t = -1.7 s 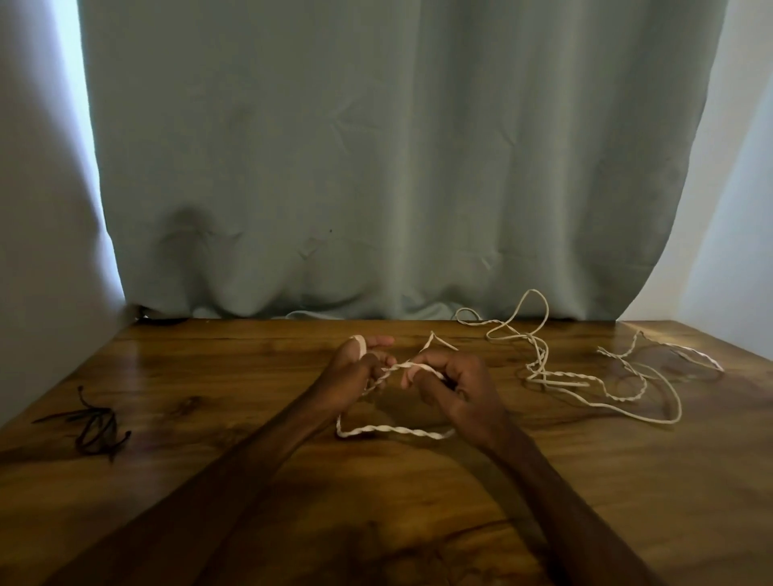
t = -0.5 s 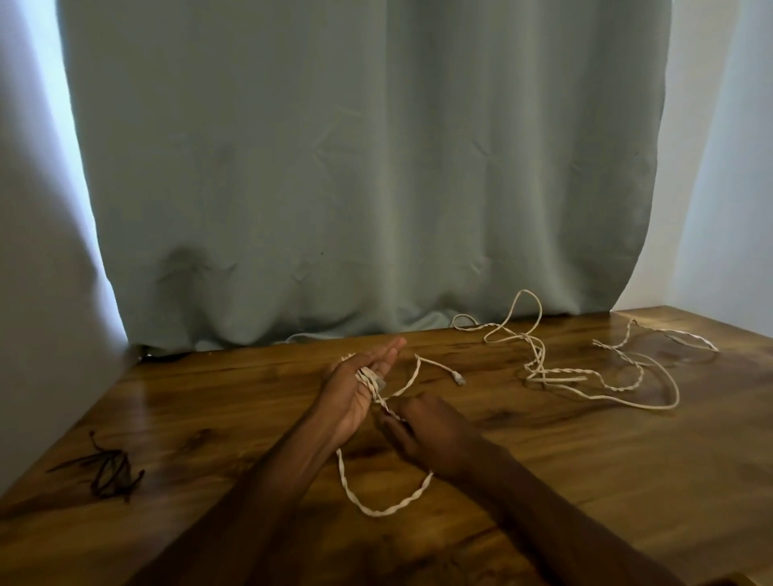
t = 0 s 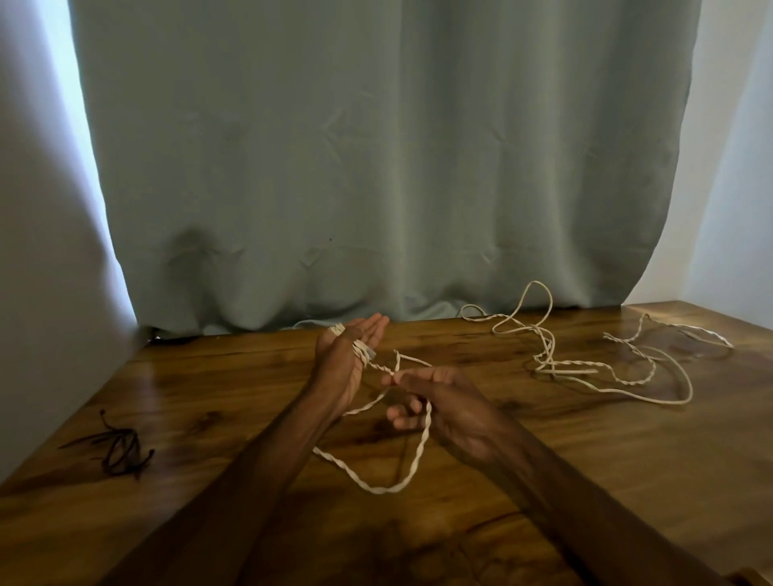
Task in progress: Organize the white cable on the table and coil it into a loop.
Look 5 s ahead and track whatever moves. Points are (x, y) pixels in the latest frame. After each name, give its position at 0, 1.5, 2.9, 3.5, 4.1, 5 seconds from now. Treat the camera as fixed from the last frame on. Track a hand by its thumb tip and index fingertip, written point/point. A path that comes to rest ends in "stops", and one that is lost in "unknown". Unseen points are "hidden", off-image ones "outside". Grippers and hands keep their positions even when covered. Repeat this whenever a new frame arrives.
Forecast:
white twisted cable: (372, 362) (421, 362) (377, 367) (381, 349) (438, 344) (346, 341)
left hand: (362, 334)/(367, 326) (425, 323)/(452, 365) (378, 334)/(384, 324) (393, 337)/(409, 338) (449, 340)/(441, 377) (356, 333)/(364, 327)
right hand: (395, 379)/(382, 387) (461, 320)/(445, 335) (417, 357)/(429, 382) (434, 345)/(426, 369) (463, 321)/(452, 325) (378, 403)/(365, 412)

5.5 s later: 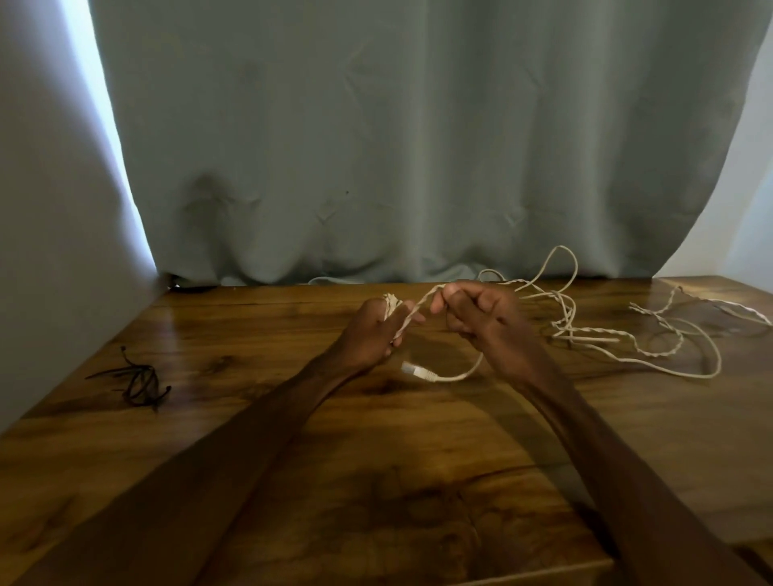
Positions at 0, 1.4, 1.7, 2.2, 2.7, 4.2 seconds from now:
white twisted cable: (396, 309) (371, 300) (382, 319) (377, 308) (345, 328) (398, 370)
left hand: (409, 299)/(415, 339) (390, 303)/(399, 329) (393, 314)/(397, 342) (377, 311)/(393, 333) (347, 299)/(368, 308) (389, 287)/(403, 330)
right hand: (452, 288)/(435, 312) (392, 390)/(377, 408) (398, 375)/(386, 379) (383, 379)/(392, 381) (366, 385)/(363, 395) (420, 290)/(413, 333)

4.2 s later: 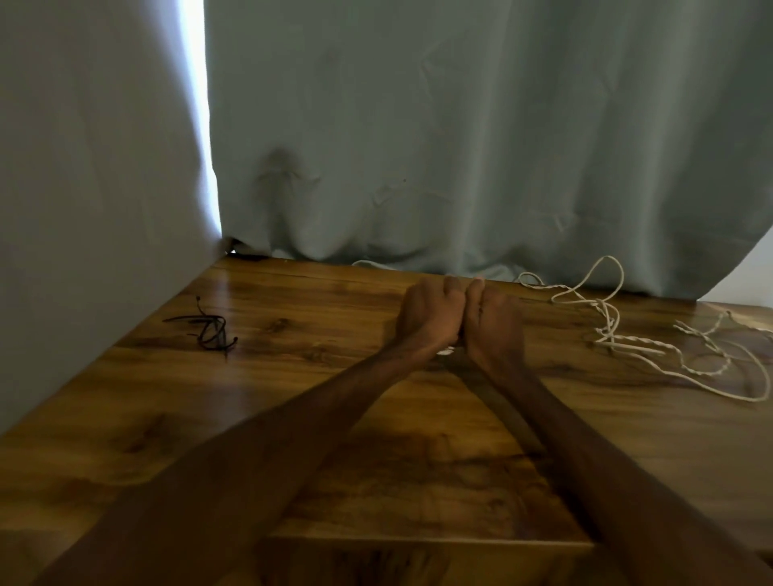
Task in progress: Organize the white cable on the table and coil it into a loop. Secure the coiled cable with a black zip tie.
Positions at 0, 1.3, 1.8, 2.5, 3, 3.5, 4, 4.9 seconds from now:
white twisted cable: (448, 349) (243, 252) (245, 256) (294, 281) (371, 277) (366, 290) (368, 301) (348, 271)
black zip tie: hidden (261, 317) (283, 302) (363, 295) (406, 271) (388, 273) (380, 266) (363, 272)
left hand: (449, 270)/(457, 313) (218, 215)/(231, 246) (221, 218)/(235, 249) (279, 246)/(282, 278) (348, 246)/(360, 262) (343, 257)/(357, 274) (358, 256)/(358, 287) (326, 235)/(330, 271)
right hand: (480, 275)/(465, 317) (251, 323)/(261, 303) (283, 305)/(293, 277) (355, 292)/(352, 302) (410, 261)/(395, 268) (395, 266)/(380, 265) (397, 268)/(377, 258) (373, 281)/(366, 290)

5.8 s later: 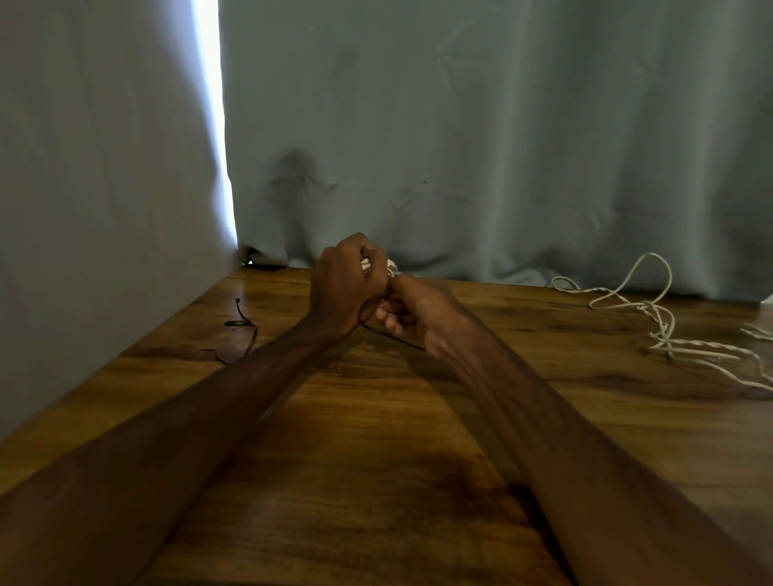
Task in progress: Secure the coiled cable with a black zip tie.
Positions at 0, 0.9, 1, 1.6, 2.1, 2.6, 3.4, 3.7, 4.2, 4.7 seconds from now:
white twisted cable: (386, 267) (371, 264) (374, 265) (373, 268) (370, 264) (364, 286) (410, 314) (410, 309) stops
black zip tie: (368, 324) (362, 323) (366, 319) (364, 325) (383, 285) (384, 257) (432, 261) (418, 272) (419, 276) (415, 288)
left hand: (371, 245)/(368, 263) (359, 240)/(352, 249) (364, 238)/(356, 245) (394, 244)/(382, 254) (379, 249)/(372, 248) (361, 259)/(359, 261) (416, 278)/(409, 296) (412, 269)/(411, 289) (405, 268)/(409, 284) (407, 270)/(411, 291)
right hand: (379, 279)/(376, 294) (369, 299)/(359, 287) (370, 301)/(364, 294) (383, 293)/(374, 294) (394, 291)/(391, 290) (414, 235)/(406, 233) (469, 220)/(461, 214) (433, 268)/(433, 264) (428, 277)/(425, 277) (425, 288)/(415, 287)

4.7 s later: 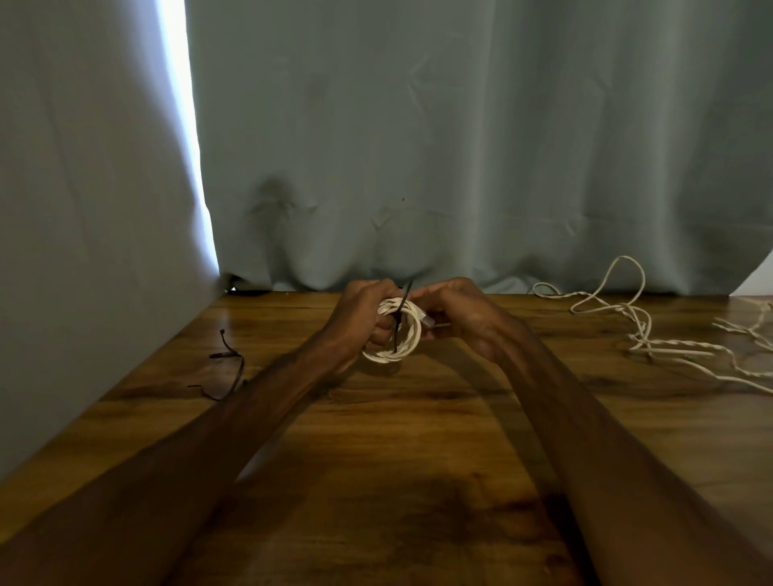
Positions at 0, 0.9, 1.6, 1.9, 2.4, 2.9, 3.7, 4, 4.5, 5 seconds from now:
white twisted cable: (394, 330) (386, 321) (384, 317) (375, 309) (370, 325) (408, 346) (419, 326) (428, 338) (391, 324) (376, 325)
black zip tie: (400, 309) (388, 304) (388, 277) (390, 266) (364, 300) (409, 292) (429, 284) (435, 303) (390, 297) (380, 304)
left hand: (391, 292)/(396, 313) (376, 278)/(386, 300) (375, 285)/(376, 293) (366, 279)/(366, 287) (357, 288)/(362, 298) (403, 305)/(411, 317) (420, 283)/(421, 290) (430, 294)/(433, 298) (378, 280)/(384, 291) (365, 288)/(372, 291)
right hand: (410, 309)/(400, 308) (392, 334)/(382, 286) (377, 300)/(388, 280) (376, 283)/(387, 283) (358, 284)/(365, 284) (412, 248)/(418, 252) (419, 294)/(421, 308) (434, 320)/(431, 328) (403, 265)/(406, 284) (379, 320)/(378, 334)

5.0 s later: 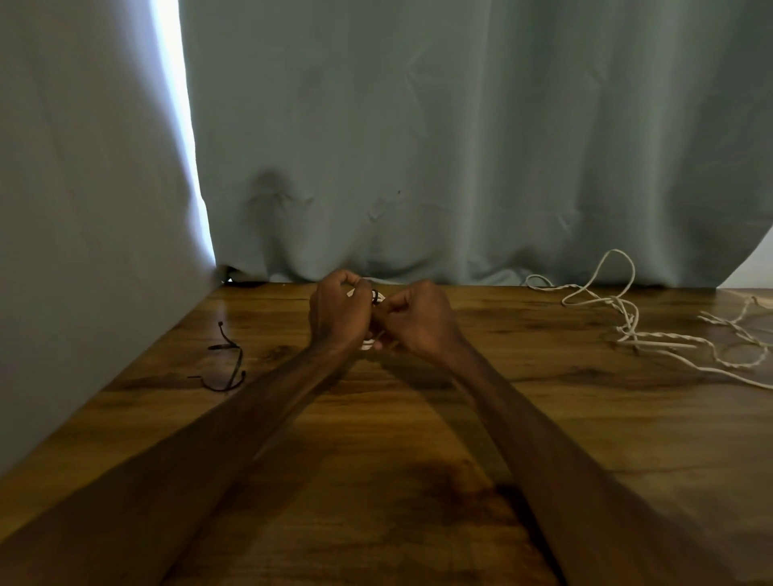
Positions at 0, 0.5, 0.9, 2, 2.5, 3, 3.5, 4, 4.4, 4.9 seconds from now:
white twisted cable: (371, 318) (369, 316) (379, 320) (389, 322) (391, 324) (395, 320) (398, 323) (393, 335) (389, 329) (433, 323)
black zip tie: (374, 297) (371, 291) (382, 293) (396, 301) (399, 305) (408, 306) (414, 310) (398, 300) (390, 288) (443, 286)
left hand: (360, 281)/(367, 285) (359, 278)/(363, 281) (371, 280)/(374, 286) (387, 289)/(387, 291) (391, 292)/(392, 292) (405, 291)/(400, 294) (410, 298)/(408, 299) (386, 293)/(390, 320) (380, 278)/(387, 304) (441, 302)/(440, 299)
right hand: (373, 313)/(372, 327) (376, 310)/(382, 322) (392, 275)/(392, 286) (405, 282)/(405, 281) (406, 292)/(405, 291) (411, 289)/(410, 288) (418, 291)/(414, 288) (420, 278)/(410, 280) (406, 261)/(398, 260) (455, 270)/(445, 273)

